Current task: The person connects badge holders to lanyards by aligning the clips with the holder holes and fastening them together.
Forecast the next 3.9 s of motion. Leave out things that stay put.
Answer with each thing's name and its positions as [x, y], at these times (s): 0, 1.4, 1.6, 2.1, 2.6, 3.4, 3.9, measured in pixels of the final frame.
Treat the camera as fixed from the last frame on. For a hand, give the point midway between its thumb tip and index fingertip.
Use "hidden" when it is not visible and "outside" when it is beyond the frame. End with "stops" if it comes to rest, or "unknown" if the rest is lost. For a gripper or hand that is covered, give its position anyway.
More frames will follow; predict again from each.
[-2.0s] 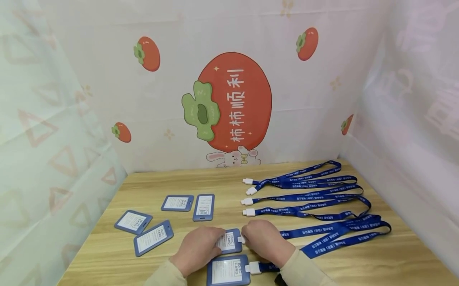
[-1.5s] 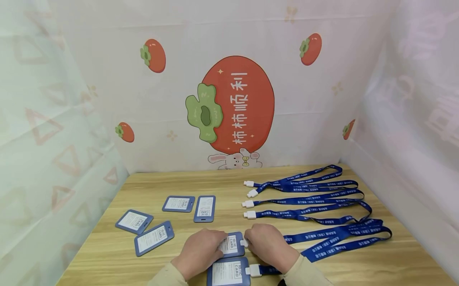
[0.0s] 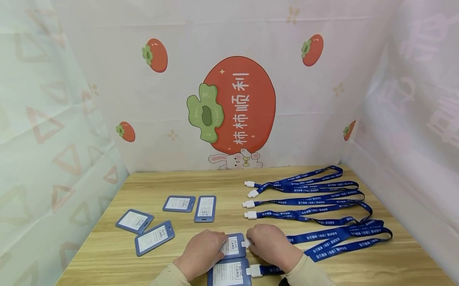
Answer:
left hand: [223, 250] [223, 252] [224, 253] [224, 254] [225, 257] [224, 255] [214, 235]
right hand: [245, 245] [248, 216] [248, 215] [248, 215] [248, 217] [249, 219] [251, 221]

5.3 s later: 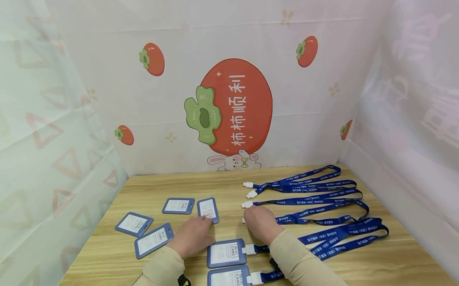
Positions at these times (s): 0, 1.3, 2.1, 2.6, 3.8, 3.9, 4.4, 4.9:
blue badge holder: [208, 211] [213, 215] [215, 221] [215, 224] [213, 227] [213, 227] [215, 230] [216, 230]
left hand: [210, 232] [207, 222] [210, 227] [210, 229] [213, 228] [214, 228] stops

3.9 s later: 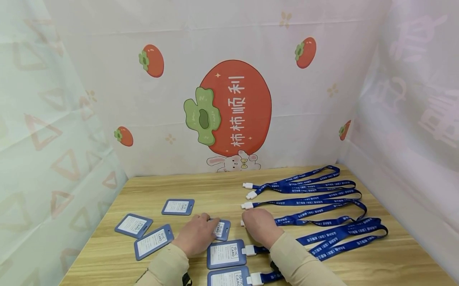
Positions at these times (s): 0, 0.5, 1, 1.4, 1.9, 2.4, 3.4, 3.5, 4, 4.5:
right hand: [245, 224] [246, 226] [243, 228] [241, 230] [240, 231] stops

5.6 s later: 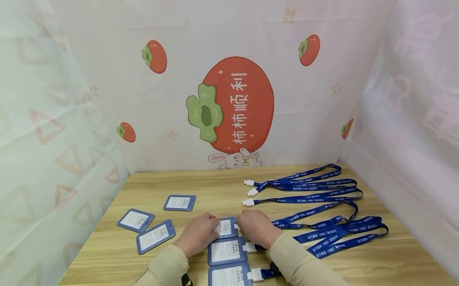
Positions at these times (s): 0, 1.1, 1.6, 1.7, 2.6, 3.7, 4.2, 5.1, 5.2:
right hand: [238, 228] [240, 227] [241, 219] [242, 214] [246, 204] [247, 208] stops

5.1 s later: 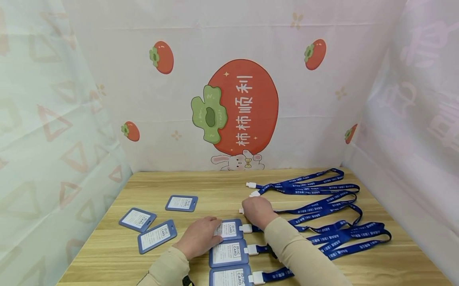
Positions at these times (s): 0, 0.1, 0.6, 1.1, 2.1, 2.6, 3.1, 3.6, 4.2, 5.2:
blue badge holder: [157, 237] [157, 237] [157, 237] [157, 237] [157, 237] [157, 237] [157, 237] [158, 236] [163, 234] [175, 231]

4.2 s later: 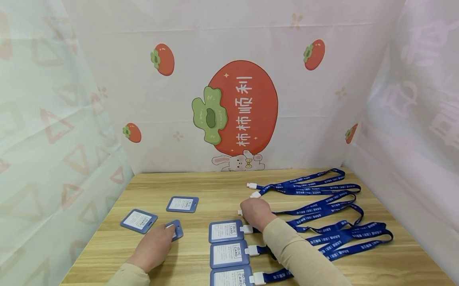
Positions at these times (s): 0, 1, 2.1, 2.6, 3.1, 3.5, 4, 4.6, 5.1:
blue badge holder: [164, 235] [176, 232] [185, 226] [189, 222] [191, 220] [194, 218] [197, 217] [201, 216] [206, 215]
left hand: [168, 237] [177, 236] [188, 232] [190, 227] [192, 223] [195, 221] [197, 221] [201, 221] [205, 221]

